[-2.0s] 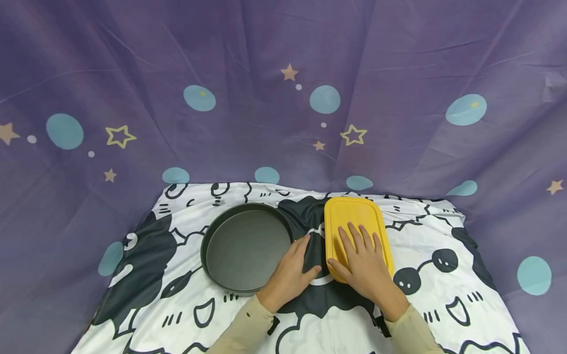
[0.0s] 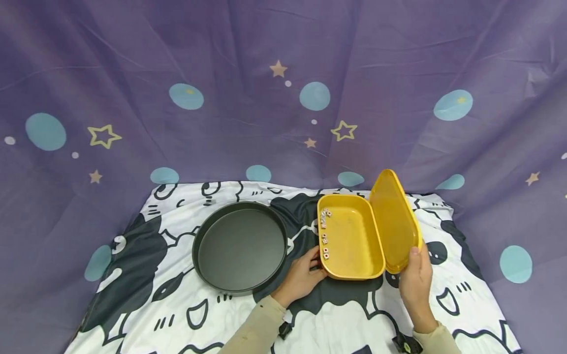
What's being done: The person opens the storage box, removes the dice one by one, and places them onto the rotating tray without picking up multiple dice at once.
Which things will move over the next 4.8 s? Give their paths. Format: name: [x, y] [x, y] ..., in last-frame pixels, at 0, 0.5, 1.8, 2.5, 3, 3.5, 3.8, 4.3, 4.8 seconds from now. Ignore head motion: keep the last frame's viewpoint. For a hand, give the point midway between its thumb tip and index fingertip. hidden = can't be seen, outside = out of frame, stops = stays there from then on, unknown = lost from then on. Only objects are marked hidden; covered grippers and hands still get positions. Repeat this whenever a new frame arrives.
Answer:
yellow plastic lid: [395, 220] [411, 241] [402, 253] stops
small white die: [329, 213] [329, 213] [329, 213] [329, 213] [329, 213] [329, 213] [329, 213] [329, 213] [326, 200]
left hand: [318, 257] [318, 257] [290, 253] [201, 242] [183, 254] [189, 256] stops
right hand: [404, 238] [435, 254] [398, 233] [341, 195] [327, 202] [326, 214] [324, 216] [325, 215] [321, 202]

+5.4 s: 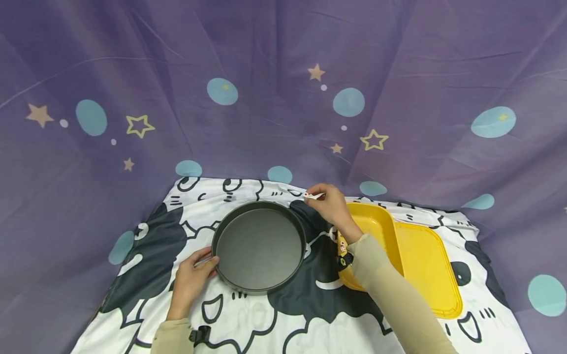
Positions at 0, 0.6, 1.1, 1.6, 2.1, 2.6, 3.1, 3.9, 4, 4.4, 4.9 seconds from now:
small white die: [306, 196] [257, 202] [249, 213] [252, 225] stops
small white die: [344, 219] [344, 219] [344, 219] [344, 219] [344, 219] [344, 219] [345, 218] [346, 216] [348, 215] [346, 204] [320, 199]
right hand: [299, 197] [252, 204] [244, 214] [265, 199] [330, 194] [344, 213] [341, 219] [342, 218] [343, 217] [340, 206] [313, 200]

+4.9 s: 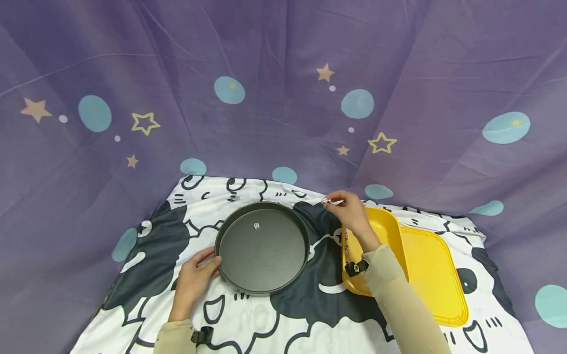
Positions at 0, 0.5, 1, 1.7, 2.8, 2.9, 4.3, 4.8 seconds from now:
small white die: [325, 201] [279, 202] [257, 212] [292, 225] stops
small white die: [347, 225] [347, 225] [347, 225] [347, 225] [347, 225] [347, 225] [350, 217] [337, 206]
right hand: [318, 202] [273, 204] [250, 213] [273, 204] [348, 220] [347, 221] [344, 219] [331, 208]

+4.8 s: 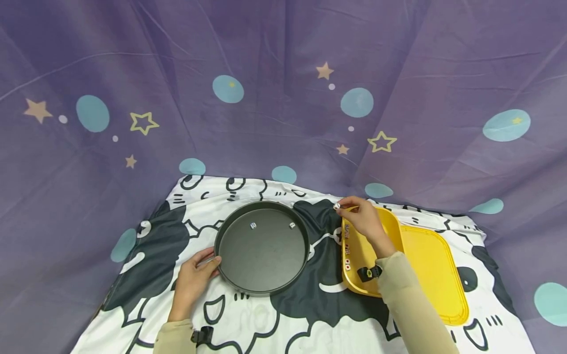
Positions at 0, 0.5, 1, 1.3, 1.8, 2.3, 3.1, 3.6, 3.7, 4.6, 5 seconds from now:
small white die: [337, 206] [301, 200] [263, 208] [253, 214] [261, 236] stops
small white die: [347, 229] [347, 229] [347, 229] [347, 229] [347, 229] [347, 229] [347, 229] [348, 227] [348, 227] [348, 225] [347, 215]
right hand: [330, 207] [295, 203] [256, 209] [247, 215] [248, 215] [287, 203] [346, 218] [344, 224] [344, 225] [343, 225] [341, 216]

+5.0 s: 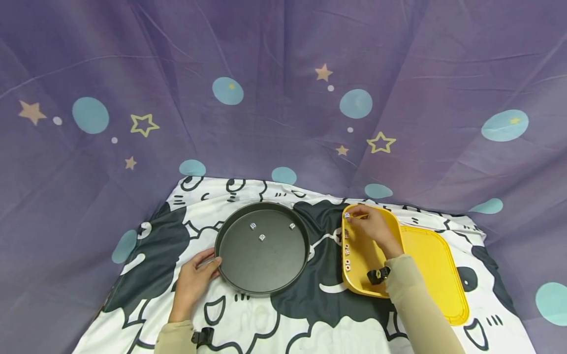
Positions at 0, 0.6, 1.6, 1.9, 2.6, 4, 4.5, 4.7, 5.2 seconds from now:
small white die: [346, 215] [313, 214] [257, 217] [257, 228] stops
small white die: [346, 235] [346, 235] [346, 235] [346, 235] [346, 235] [346, 235] [346, 233] [347, 231] [349, 221]
right hand: [340, 216] [307, 215] [251, 218] [249, 218] [294, 201] [342, 231] [341, 232] [341, 231] [342, 221]

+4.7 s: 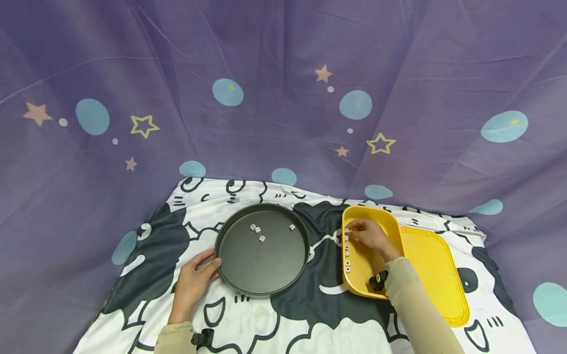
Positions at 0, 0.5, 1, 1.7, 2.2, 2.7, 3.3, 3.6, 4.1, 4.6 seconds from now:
small white die: [347, 232] [349, 222] [337, 213] [287, 206] [258, 212] [287, 234] stops
small white die: [346, 249] [346, 249] [346, 249] [346, 249] [346, 249] [346, 249] [346, 249] [346, 249] [346, 249] [347, 237]
right hand: [341, 232] [342, 222] [330, 214] [280, 207] [252, 212] [246, 216] [290, 204] [331, 208] [345, 227] [341, 237]

